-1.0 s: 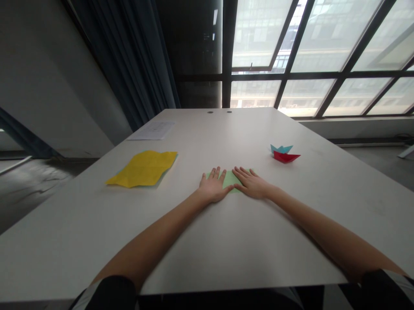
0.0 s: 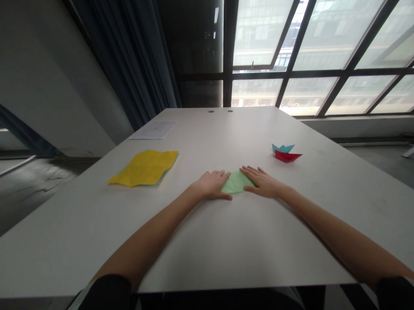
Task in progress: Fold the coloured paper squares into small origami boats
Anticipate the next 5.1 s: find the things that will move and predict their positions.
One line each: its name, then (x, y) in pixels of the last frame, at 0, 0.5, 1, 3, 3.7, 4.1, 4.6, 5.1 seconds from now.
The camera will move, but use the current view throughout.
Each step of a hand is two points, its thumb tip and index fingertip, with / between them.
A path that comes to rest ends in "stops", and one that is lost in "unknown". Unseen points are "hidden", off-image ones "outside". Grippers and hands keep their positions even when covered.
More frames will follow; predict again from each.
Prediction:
light green paper square: (235, 182) (233, 185) (223, 177) (234, 177) (232, 181) stops
left hand: (232, 200)/(231, 173) (231, 188)/(230, 178) (223, 161)/(214, 164) (215, 171)/(212, 167) (213, 173)/(216, 175) (230, 182)/(230, 175) (233, 186)/(232, 170) (228, 190)/(220, 168)

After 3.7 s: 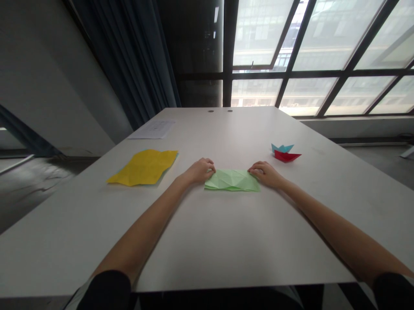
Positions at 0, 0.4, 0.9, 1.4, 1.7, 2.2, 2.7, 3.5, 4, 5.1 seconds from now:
light green paper square: (232, 180) (235, 179) (232, 179) (232, 179) (231, 180) (230, 181) (230, 181) (240, 173) (236, 182) (233, 176)
left hand: (212, 172)/(216, 174) (229, 181)/(229, 174) (233, 185)/(231, 170) (228, 189)/(220, 167) (224, 191)/(215, 167) (222, 193)/(216, 166) (216, 193)/(213, 163) (210, 174)/(206, 174) (204, 173)/(201, 175) (199, 168)/(202, 168)
right hand: (252, 171)/(248, 173) (250, 171)/(248, 170) (235, 180)/(231, 169) (243, 182)/(241, 167) (244, 182)/(241, 167) (241, 193)/(236, 185) (241, 185)/(238, 185) (253, 161)/(251, 163) (256, 169)/(250, 163) (263, 168)/(257, 168)

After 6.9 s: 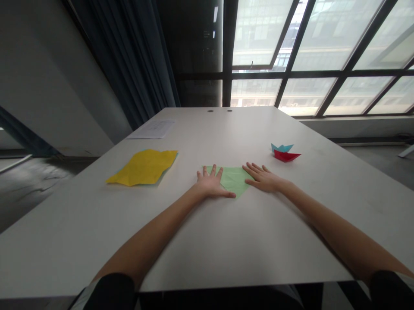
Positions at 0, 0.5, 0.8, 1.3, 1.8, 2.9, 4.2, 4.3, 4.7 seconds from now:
light green paper square: (234, 179) (234, 179) (234, 178) (232, 178) (234, 171) (227, 171) stops
left hand: (234, 196)/(222, 167) (224, 182)/(214, 164) (220, 181)/(209, 163) (221, 181)/(209, 163) (222, 168)/(209, 155) (211, 178)/(204, 164) (203, 166)/(205, 165) (202, 166)/(205, 165) (200, 171)/(206, 169)
right hand: (246, 181)/(243, 166) (251, 176)/(248, 163) (251, 176)/(248, 163) (236, 197)/(230, 186) (243, 166)/(243, 168) (256, 168)/(256, 169) (255, 169)/(255, 168) (257, 169)/(256, 168) (259, 168)/(255, 167)

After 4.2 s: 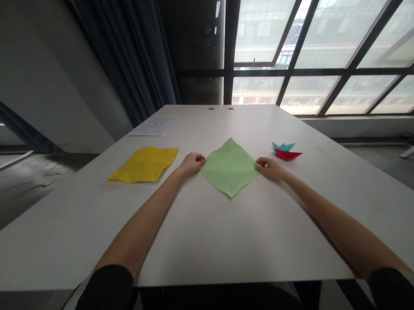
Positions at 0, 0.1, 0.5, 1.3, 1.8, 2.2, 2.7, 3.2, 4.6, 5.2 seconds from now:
light green paper square: (230, 168) (230, 171) (231, 170) (233, 176) (234, 176) (236, 180) stops
left hand: (204, 163)/(205, 163) (203, 164)/(205, 162) (201, 168)/(207, 167) (199, 166)/(209, 168) (218, 170)/(211, 168) (226, 176)/(230, 174) (235, 187)/(231, 168) unknown
right hand: (256, 167)/(256, 166) (258, 167)/(257, 166) (260, 166)/(256, 165) (263, 167)/(256, 168) (253, 168)/(254, 169) (243, 178)/(238, 173) (239, 192)/(236, 169) (241, 198)/(236, 168) (247, 185)/(248, 166) (255, 179)/(251, 161)

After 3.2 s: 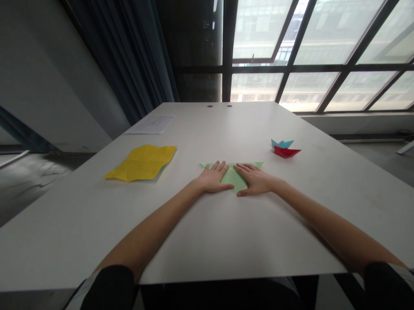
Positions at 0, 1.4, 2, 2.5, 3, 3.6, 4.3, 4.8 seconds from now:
light green paper square: (233, 176) (234, 176) (235, 175) (234, 175) (232, 172) (228, 166) (228, 161) (230, 161)
right hand: (239, 196)/(234, 165) (245, 183)/(246, 163) (253, 177)/(249, 159) (251, 162)/(252, 167) (250, 162)/(250, 150) (249, 163)/(249, 154) (249, 165)/(245, 160) (254, 162)/(250, 158)

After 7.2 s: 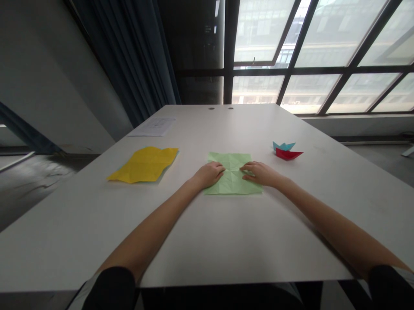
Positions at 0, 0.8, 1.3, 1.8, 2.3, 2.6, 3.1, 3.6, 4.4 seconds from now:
light green paper square: (232, 173) (233, 174) (235, 176) (236, 179) (238, 180) (238, 180) (241, 179) (235, 173) (233, 163)
left hand: (224, 173)/(226, 172) (225, 171)/(226, 172) (229, 165)/(231, 165) (232, 164)/(237, 161) (233, 163)/(238, 160) (239, 166)/(235, 168) (237, 172)/(239, 171) (233, 164)/(233, 161) (223, 160)/(223, 151)
right hand: (243, 177)/(239, 172) (242, 173)/(241, 173) (244, 166)/(242, 166) (242, 166)/(239, 163) (243, 165)/(241, 164) (243, 161)/(242, 162) (243, 160)/(243, 160) (245, 165)/(236, 156) (250, 160)/(244, 158)

